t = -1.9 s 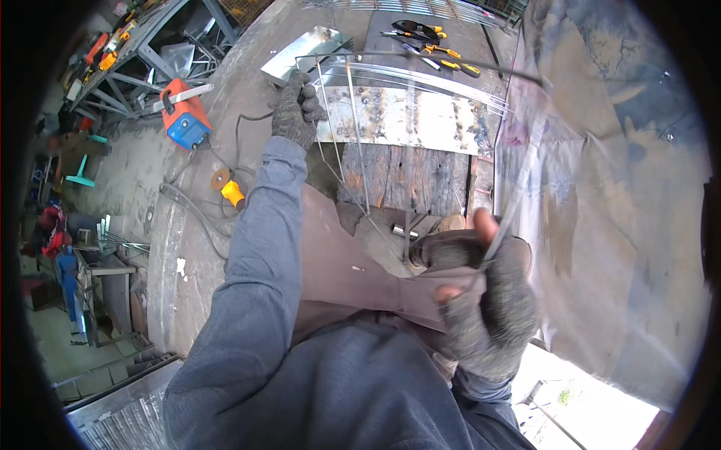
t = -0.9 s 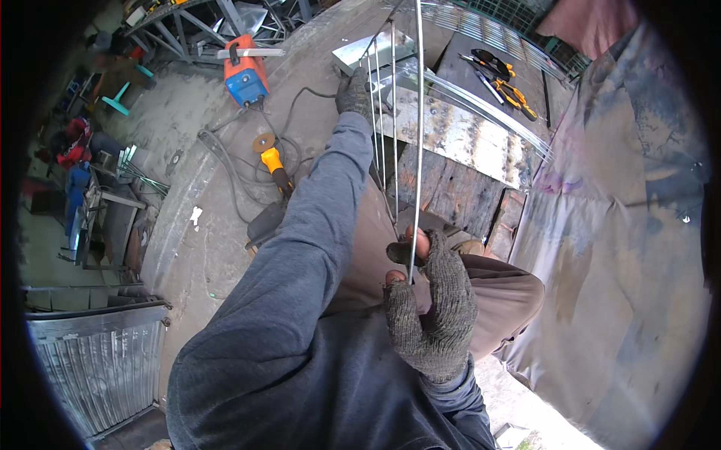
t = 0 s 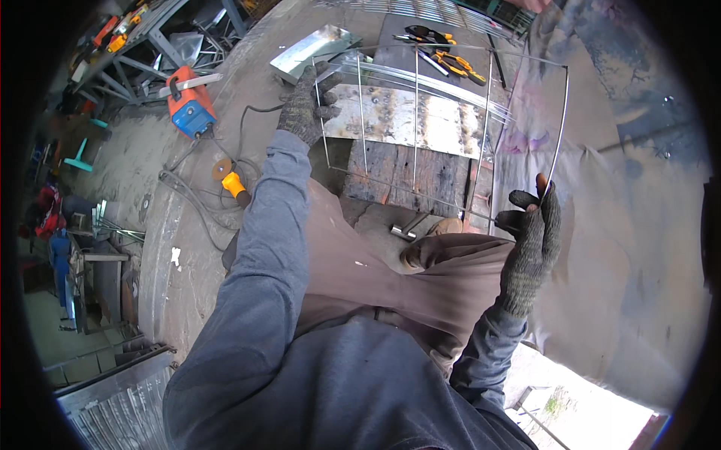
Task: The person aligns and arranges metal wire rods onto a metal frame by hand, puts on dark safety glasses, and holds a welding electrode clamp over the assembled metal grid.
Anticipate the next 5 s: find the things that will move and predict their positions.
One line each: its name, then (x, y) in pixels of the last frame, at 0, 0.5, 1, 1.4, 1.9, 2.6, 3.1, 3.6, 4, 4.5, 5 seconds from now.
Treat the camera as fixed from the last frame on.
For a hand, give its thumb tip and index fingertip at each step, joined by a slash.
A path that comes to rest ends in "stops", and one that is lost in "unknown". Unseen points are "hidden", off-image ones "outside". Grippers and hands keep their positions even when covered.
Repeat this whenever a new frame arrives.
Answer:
welded wire grid frame: (417, 121) (408, 123) (395, 139) (380, 155) (367, 180) (369, 174) (357, 146) (335, 116) (422, 84) (419, 83) (410, 80)
left hand: (307, 67)/(324, 68) (302, 67)/(311, 66) (304, 75)/(312, 72) (312, 75)/(316, 73) (305, 70)/(316, 78) (311, 70)/(330, 76) (287, 71)/(311, 70) (317, 80)/(322, 67) (375, 89)/(384, 82) (379, 42)/(400, 7) (441, 20)/outside
right hand: (532, 209)/(536, 181) (519, 192)/(508, 179) (461, 249)/(458, 197) (415, 305)/(408, 234) (413, 321)/(387, 267) (407, 314)/(389, 254) (345, 299)/(369, 208) (326, 295)/(361, 178) (380, 226)/(431, 128) (489, 130)/(435, 106) (451, 191)/(458, 187)

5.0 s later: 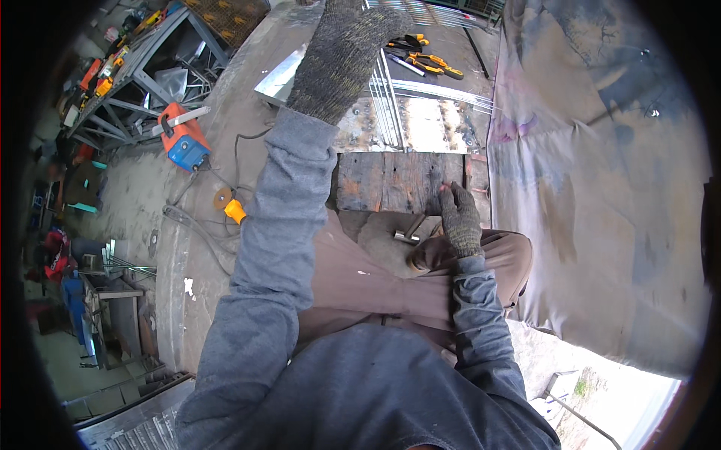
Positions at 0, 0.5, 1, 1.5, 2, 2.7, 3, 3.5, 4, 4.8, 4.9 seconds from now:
welded wire grid frame: (385, 90) (400, 75) (392, 64) (402, 53) (402, 56) (400, 55) (399, 48) (395, 53) (400, 59) (412, 85) (412, 88)
left hand: (403, 28)/outside outside outside outside outside outside outside outside outside outside outside
right hand: (449, 192)/(456, 186) (441, 202)/(454, 189) (439, 201)/(451, 192) (445, 203)/(456, 195) (443, 203)/(455, 193) (442, 205)/(453, 192) (442, 204)/(454, 190) (442, 203)/(452, 192) (404, 125)/(412, 112) (495, 144)/(493, 131) (485, 158)/(484, 143)

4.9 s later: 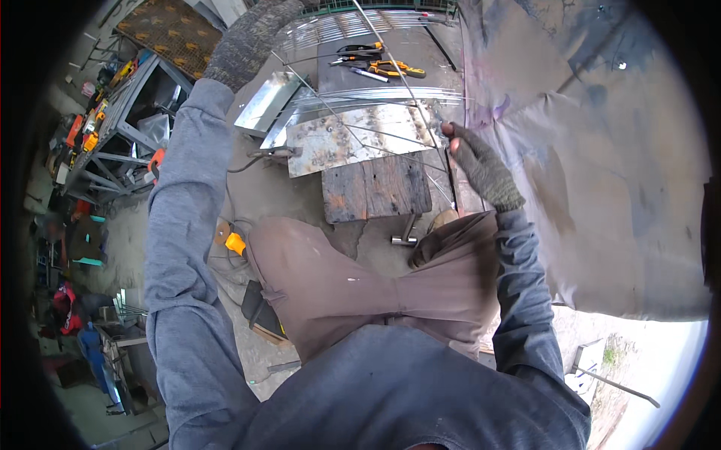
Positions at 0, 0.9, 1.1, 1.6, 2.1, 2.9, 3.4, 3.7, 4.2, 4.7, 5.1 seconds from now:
welded wire grid frame: (360, 96) (338, 81) (344, 86) (335, 85) (323, 88) (313, 96) (326, 89) (326, 91) (318, 86) (325, 99) (362, 135)
left hand: outside/(312, 5) outside outside outside/(259, 3) (244, 12)/(247, 22) (238, 5)/(247, 11) outside/(262, 4) (247, 4)/(255, 12) (249, 4)/(256, 14) (250, 20)/(257, 21) (330, 52)/(333, 57)
right hand: (449, 145)/(447, 132) (388, 179)/(385, 169) (393, 161)/(390, 165) (408, 136)/(412, 129) (395, 122)/(410, 134) (377, 124)/(396, 133) (395, 112)/(413, 123) (388, 122)/(409, 130) (376, 121)/(396, 136) (386, 153)/(387, 137) (356, 218)/(371, 183)

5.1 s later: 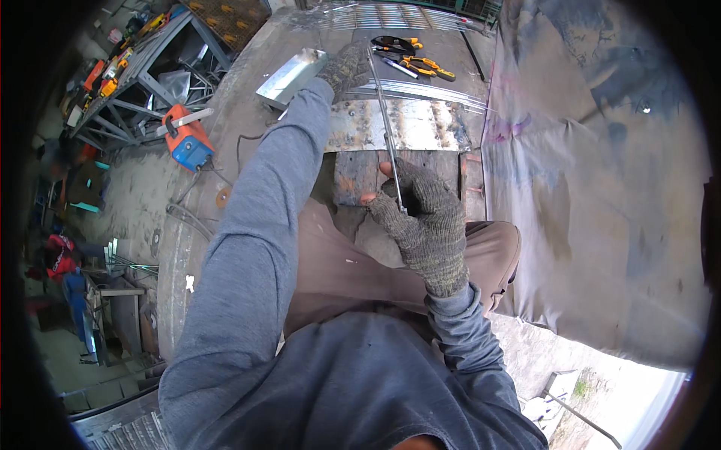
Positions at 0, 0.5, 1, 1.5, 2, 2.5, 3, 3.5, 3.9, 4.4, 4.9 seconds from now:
welded wire grid frame: (384, 124) (402, 123) (405, 107) (402, 86) (399, 77) (399, 64) (407, 56) (403, 47) (384, 18) (412, 61) (404, 120)
left hand: (366, 38)/(368, 44) (380, 201)/(378, 166) (410, 200)/(411, 182) (411, 182)/(407, 163) (419, 175)/(416, 162) (417, 157)/(418, 145) outside outside outside outside (388, 133)/(393, 117)
right hand: (368, 202)/(387, 171) (456, 37)/(402, 57) outside/(406, 24) (476, 135)/(466, 147) (461, 174)/(464, 178) (456, 177)/(459, 180) (451, 177)/(455, 179) (450, 179)/(453, 180) (452, 178)/(454, 177) (453, 171)/(453, 155) (413, 189)/(424, 168)

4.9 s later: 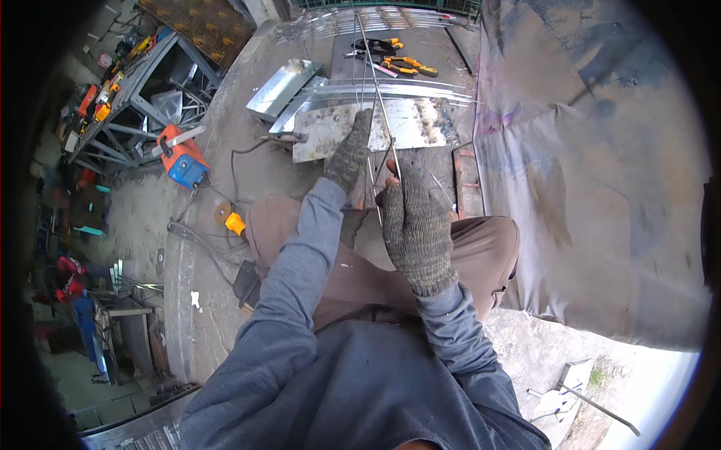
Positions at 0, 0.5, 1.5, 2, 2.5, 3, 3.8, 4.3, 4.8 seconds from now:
welded wire grid frame: (375, 118) (359, 136) (351, 133) (362, 127) (361, 126) (364, 127) (392, 139) (400, 143) (396, 158)
left hand: (363, 134)/(367, 116) (368, 199)/(375, 193) (368, 206)/(367, 200) (381, 210)/(375, 205) (383, 213)/(371, 203) (376, 217)/(376, 217) (362, 222)/(362, 217) (384, 228)/(382, 226) (411, 264)/(422, 253)
right hand: (387, 189)/(397, 165) (361, 206)/(379, 174) (368, 223)/(373, 207) (380, 220)/(387, 206) (378, 225)/(388, 206) (379, 225)/(388, 210) (434, 212)/(438, 209) (446, 217)/(448, 213) (480, 185)/(482, 175)

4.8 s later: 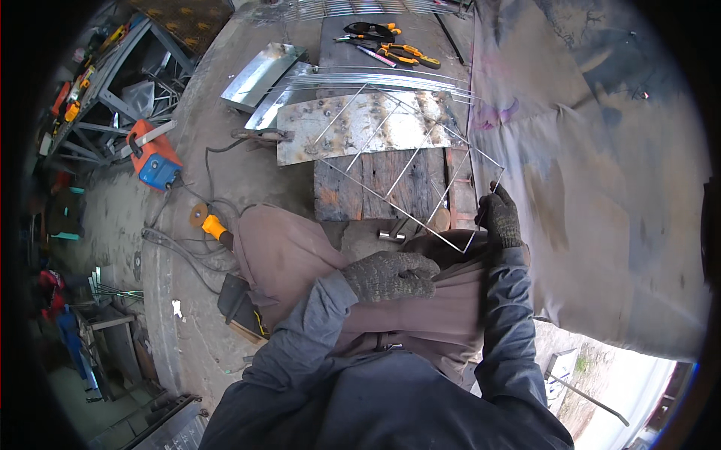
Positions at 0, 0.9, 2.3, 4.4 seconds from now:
welded wire grid frame: (406, 163) (375, 164) stops
thin straight metal rod: hidden hidden (314, 124) (393, 194)
left hand: (420, 280)/(431, 267) (349, 215)/(342, 203) (300, 163)/(293, 161) (302, 197)/(298, 180)
right hand: (488, 194)/(489, 184) (476, 143)/(479, 137) (355, 149)/(339, 119) (441, 191)/(432, 183)

